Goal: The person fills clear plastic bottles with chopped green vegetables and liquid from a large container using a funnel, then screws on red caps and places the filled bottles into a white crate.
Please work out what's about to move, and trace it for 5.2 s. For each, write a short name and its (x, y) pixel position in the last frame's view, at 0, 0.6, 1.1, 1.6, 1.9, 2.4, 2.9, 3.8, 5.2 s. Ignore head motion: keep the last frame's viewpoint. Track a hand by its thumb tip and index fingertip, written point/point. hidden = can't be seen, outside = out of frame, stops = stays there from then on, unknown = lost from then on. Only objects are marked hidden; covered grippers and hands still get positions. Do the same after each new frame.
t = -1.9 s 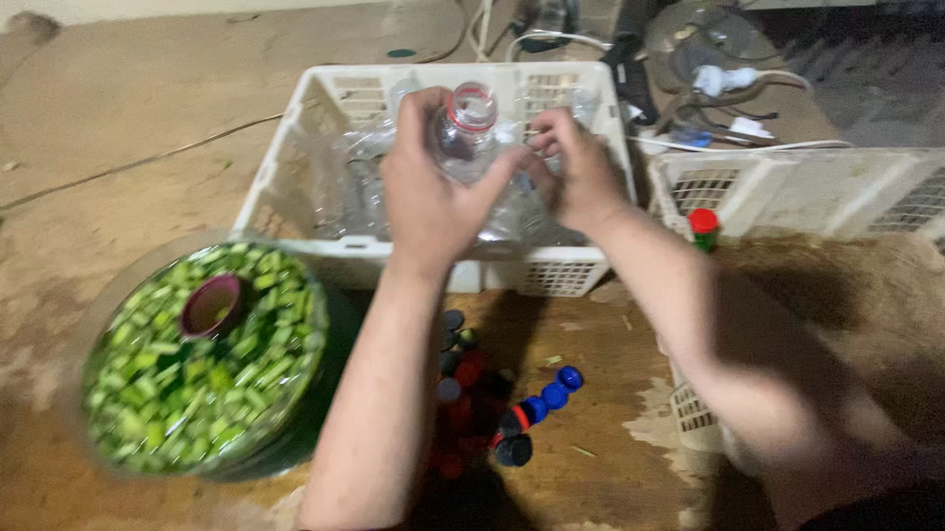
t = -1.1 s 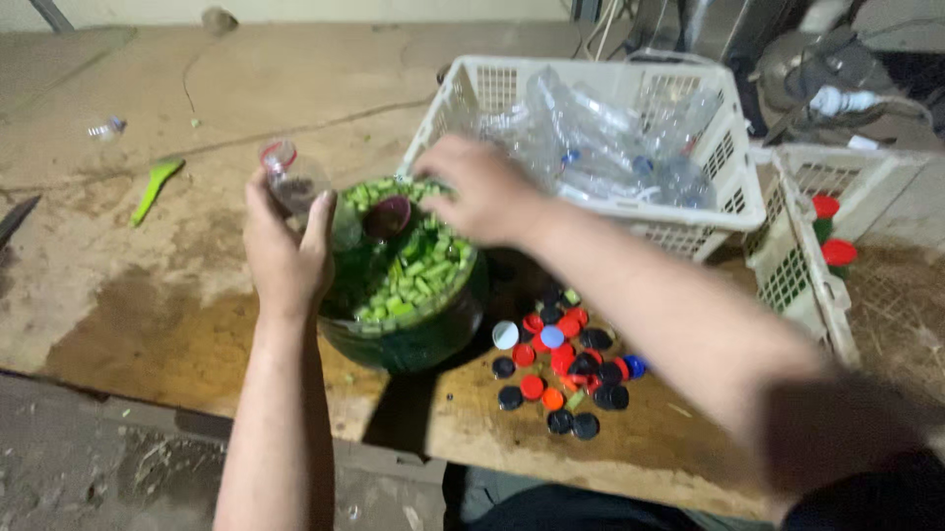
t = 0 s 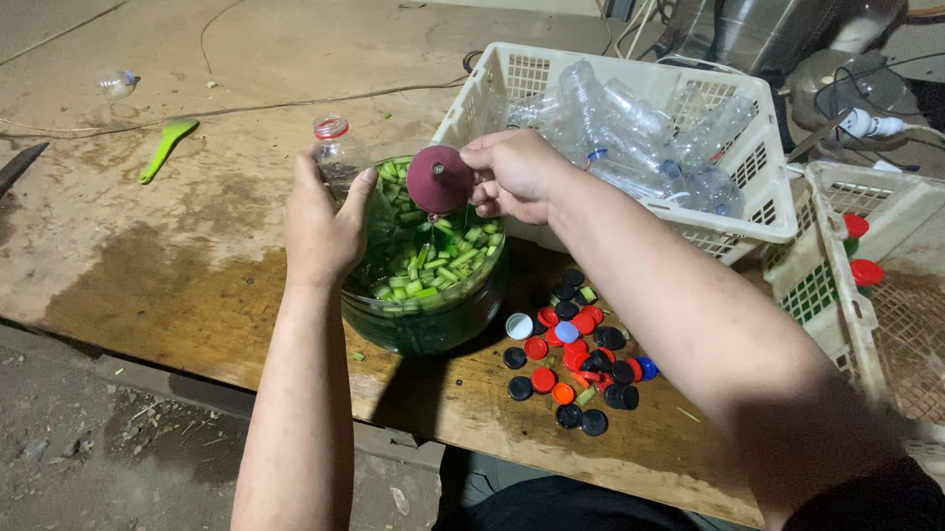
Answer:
clear plastic bottle with red neck ring: (347, 180) (390, 182) (385, 185) (389, 189) (392, 188) (392, 192) (389, 181) (359, 189) (328, 177)
purple funnel: (439, 180) (452, 157) (451, 153) (453, 154) (454, 155) (466, 147) (478, 110) (372, 91) (307, 92)
left hand: (370, 173)/(331, 147) (413, 208)/(372, 158) (415, 212)/(400, 194) (393, 205)/(389, 203) (399, 214)/(394, 206) (419, 222)/(376, 153) (400, 211)/(366, 167) (386, 203)/(352, 157) (362, 180)/(320, 148)
right hand: (465, 154)/(456, 163) (456, 159)/(446, 164) (458, 164)/(442, 164) (456, 168)/(443, 176) (454, 164)/(448, 174) (467, 153)/(463, 148) (493, 112)/(483, 96) (438, 122)/(444, 99) (406, 231)/(402, 212)

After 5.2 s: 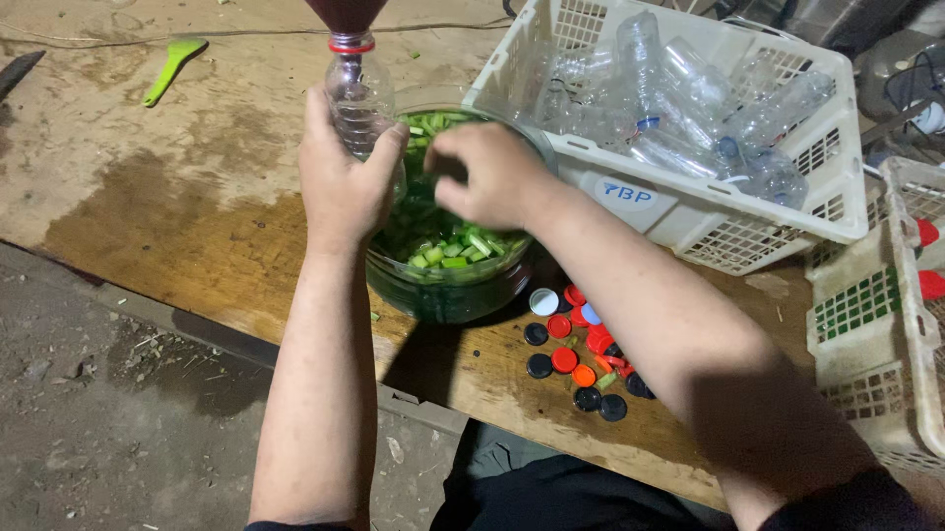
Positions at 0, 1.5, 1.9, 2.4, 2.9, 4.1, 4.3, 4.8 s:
purple funnel: (347, 12) (360, 24) (361, 30) (361, 27) (360, 30) hidden hidden hidden
clear cut-off bottle scoop: hidden hidden hidden (443, 174) (445, 196) (426, 173) stops
left hand: (401, 125)/(357, 82) (403, 124)/(360, 98) (406, 121)/(364, 94) (402, 122)/(361, 92) (404, 121)/(365, 101) (398, 120)/(360, 89) (395, 116)/(355, 78) (400, 115)/(355, 78)
right hand: (442, 187)/(437, 166) (465, 239)/(485, 221) (462, 245)/(431, 169) (441, 227)/(419, 123) (461, 230)/(429, 166) (419, 175)/(429, 160) (422, 190)/(437, 146) (425, 199)/(422, 155)

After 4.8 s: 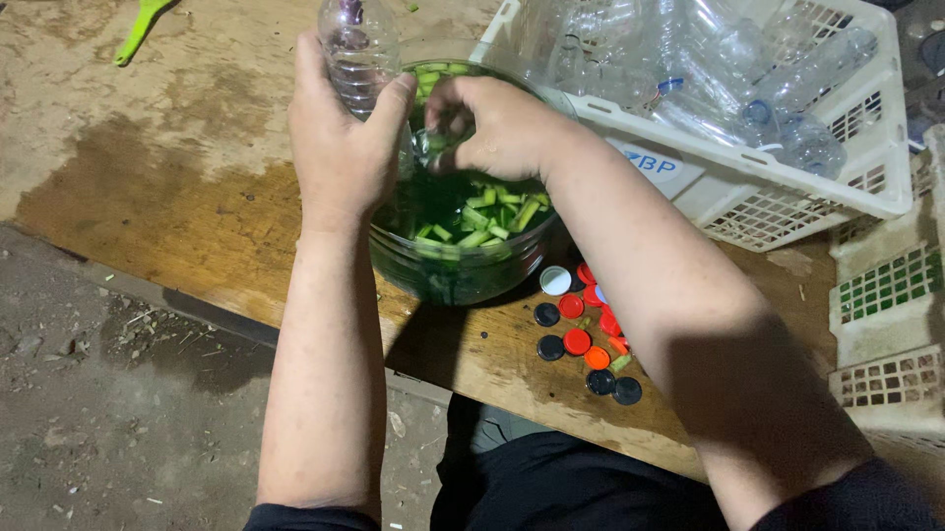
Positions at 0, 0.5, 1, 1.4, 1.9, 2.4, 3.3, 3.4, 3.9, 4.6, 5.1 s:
clear plastic bottle with red neck ring: (362, 71) (359, 70) (359, 73) (337, 68) (348, 72) (350, 76) (406, 115) stops
clear cut-off bottle scoop: (440, 146) (439, 144) (437, 154) (452, 126) (471, 123) (490, 98) outside outside outside outside outside
left hand: (406, 78)/(353, 33) (403, 80)/(353, 29) (401, 81)/(354, 40) (381, 75)/(334, 40) (391, 75)/(340, 39) (396, 77)/(347, 39) (435, 133)/(397, 57) (436, 134)/(397, 53) (440, 137)/(399, 63) stops
right hand: (431, 176)/(427, 125) (459, 188)/(452, 119) (457, 210)/(450, 138) (455, 175)/(447, 96) (461, 154)/(468, 66) (463, 134)/(476, 20) (549, 20)/outside (548, 21)/outside (548, 5)/outside outside (554, 9)/outside

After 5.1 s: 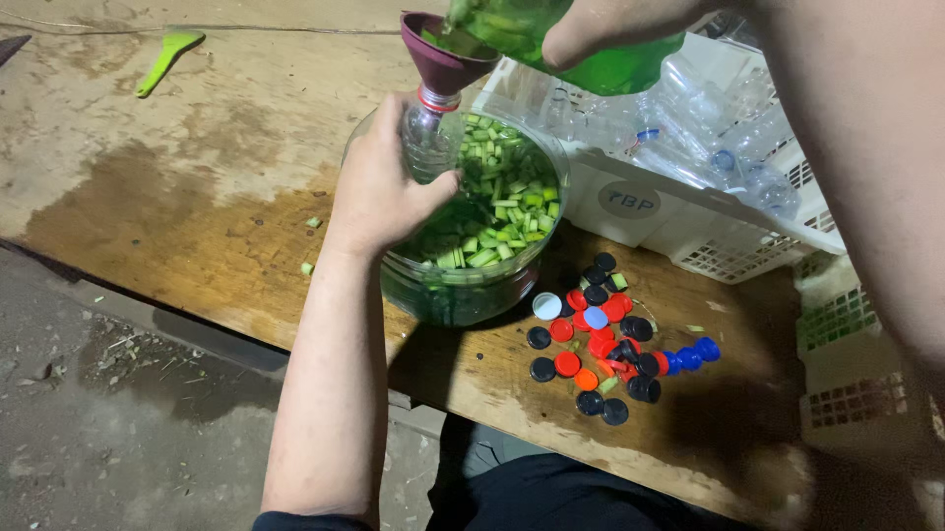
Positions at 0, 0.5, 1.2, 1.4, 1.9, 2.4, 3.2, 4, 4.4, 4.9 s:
purple funnel: (447, 55) (438, 52) (438, 53) (438, 55) (440, 57) (440, 57) (443, 59) (436, 57) (431, 53) (428, 55)
clear cut-off bottle scoop: (564, 32) (573, 63) (572, 76) (579, 68) (563, 32) (562, 24) (519, 19) (530, 116) (481, 177) (477, 185)
right hand: (558, 75)/(564, 53) (553, 67)/(546, 45) (562, 81)/(559, 48) (566, 85)/(521, 17) (566, 73)/(576, 56) (564, 64)/(597, 28) (566, 58)/(591, 44) (505, 127)/(511, 35) (487, 215)/(499, 163) (496, 224)/(501, 187)

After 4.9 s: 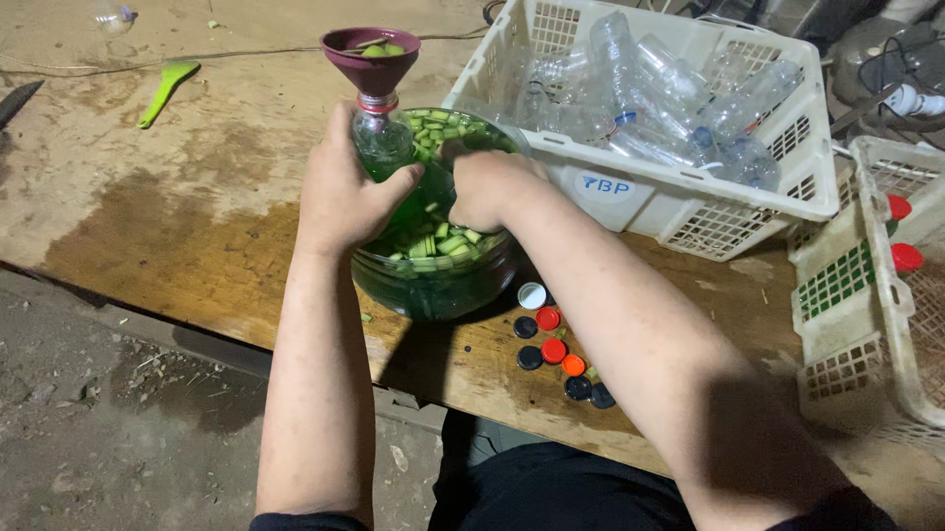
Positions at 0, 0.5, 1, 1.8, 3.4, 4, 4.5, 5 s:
clear cut-off bottle scoop: (440, 180) (441, 183) (442, 181) (446, 164) hidden hidden (455, 99) (439, 185)
right hand: (462, 216)/(465, 181) (465, 219)/(474, 197) (467, 220)/(476, 204) (441, 197)/(449, 140) unknown

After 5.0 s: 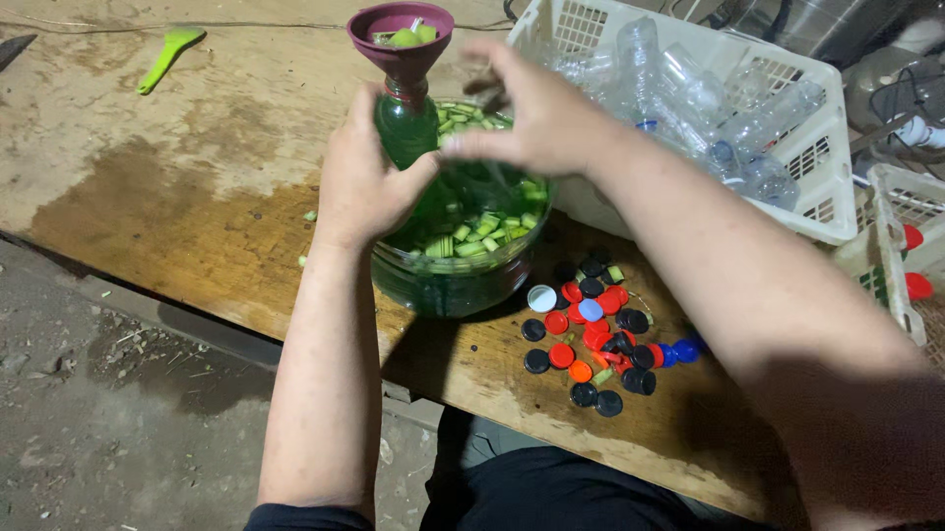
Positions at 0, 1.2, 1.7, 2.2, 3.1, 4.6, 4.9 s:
clear plastic bottle with red neck ring: (408, 148) (415, 147) (439, 157) (445, 164) (407, 136) (666, 287) (683, 335)
purple funnel: (402, 40) (494, 103) (489, 148) (489, 157) (503, 136) (573, 162) (573, 162)
left hand: (436, 154)/(401, 95) (447, 163)/(411, 101) (463, 183)/(448, 107) (462, 194)/(458, 112) (448, 139)/(412, 92) (709, 314)/(690, 228) (715, 373)/(709, 300)
right hand: (450, 154)/(463, 50) (483, 138)/(499, 73) (488, 181)/(489, 125) (486, 191)/(491, 119) (484, 171)/(512, 87) (619, 292)/(614, 286) (621, 309)/(607, 298)

